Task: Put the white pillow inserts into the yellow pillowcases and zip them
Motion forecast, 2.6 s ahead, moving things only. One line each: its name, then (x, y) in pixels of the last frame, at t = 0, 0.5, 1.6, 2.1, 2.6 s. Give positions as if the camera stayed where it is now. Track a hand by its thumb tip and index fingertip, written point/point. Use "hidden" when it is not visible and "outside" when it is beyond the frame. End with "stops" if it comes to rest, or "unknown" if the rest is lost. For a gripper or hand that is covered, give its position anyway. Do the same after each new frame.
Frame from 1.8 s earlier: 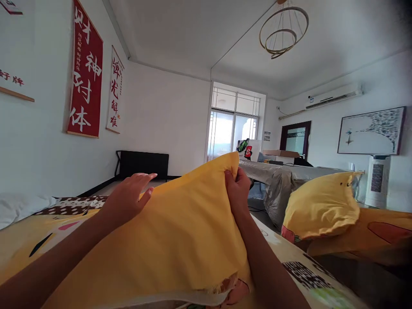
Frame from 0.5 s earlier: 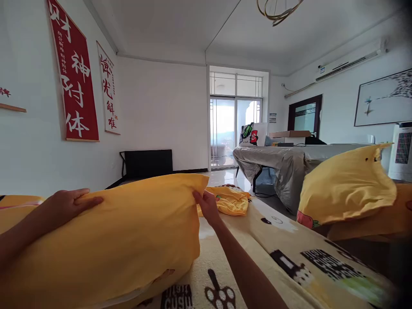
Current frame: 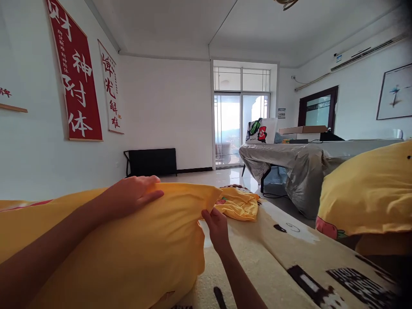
yellow pillowcase with cartoon print: (129, 245) (134, 253) (134, 243) (109, 232) (97, 231)
left hand: (163, 190)/(158, 191) (199, 196)/(192, 200) (190, 174)/(177, 176) (169, 150)/(147, 154) (160, 148)/(139, 143)
right hand: (202, 210)/(199, 213) (195, 234)/(195, 226) (197, 233)/(198, 234) (187, 255)/(187, 254) (187, 248)/(190, 255)

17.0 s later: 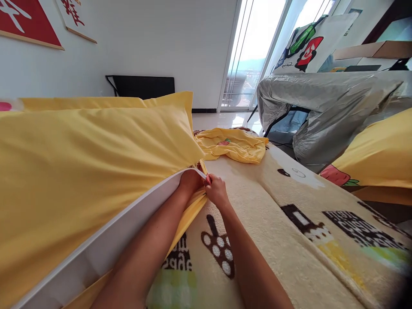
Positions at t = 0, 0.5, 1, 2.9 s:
yellow pillowcase with cartoon print: (87, 176) (87, 174) (77, 179) (149, 225)
white pillow insert: (106, 249) (100, 234) (85, 224) (163, 176)
left hand: (204, 175)/(203, 166) (202, 169)/(203, 162) (202, 185)/(200, 192) (84, 291)/(102, 289)
right hand: (209, 187)/(207, 186) (205, 180)/(205, 182) (200, 175)/(201, 180) (197, 281)/(185, 239)

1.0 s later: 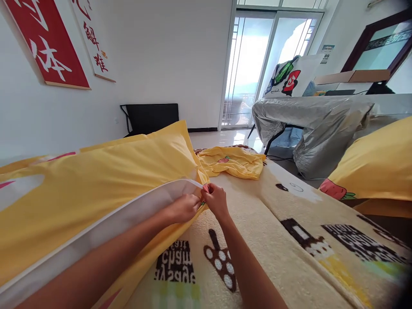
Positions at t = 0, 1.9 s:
yellow pillowcase with cartoon print: (103, 193) (156, 236)
white pillow insert: (106, 232) (169, 191)
left hand: (202, 199)/(201, 206) (104, 290)/(113, 298)
right hand: (201, 190)/(202, 194) (195, 268)/(187, 239)

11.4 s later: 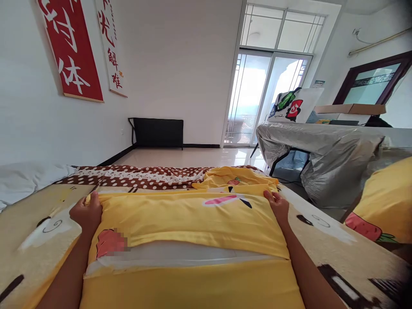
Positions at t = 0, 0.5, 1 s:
white pillow insert: (183, 254) (181, 268) (181, 260)
left hand: (97, 193)/(93, 204) (77, 193)/(74, 209) unknown
right hand: (264, 190)/(263, 194) (275, 187)/(271, 192) (276, 191)/(272, 193)

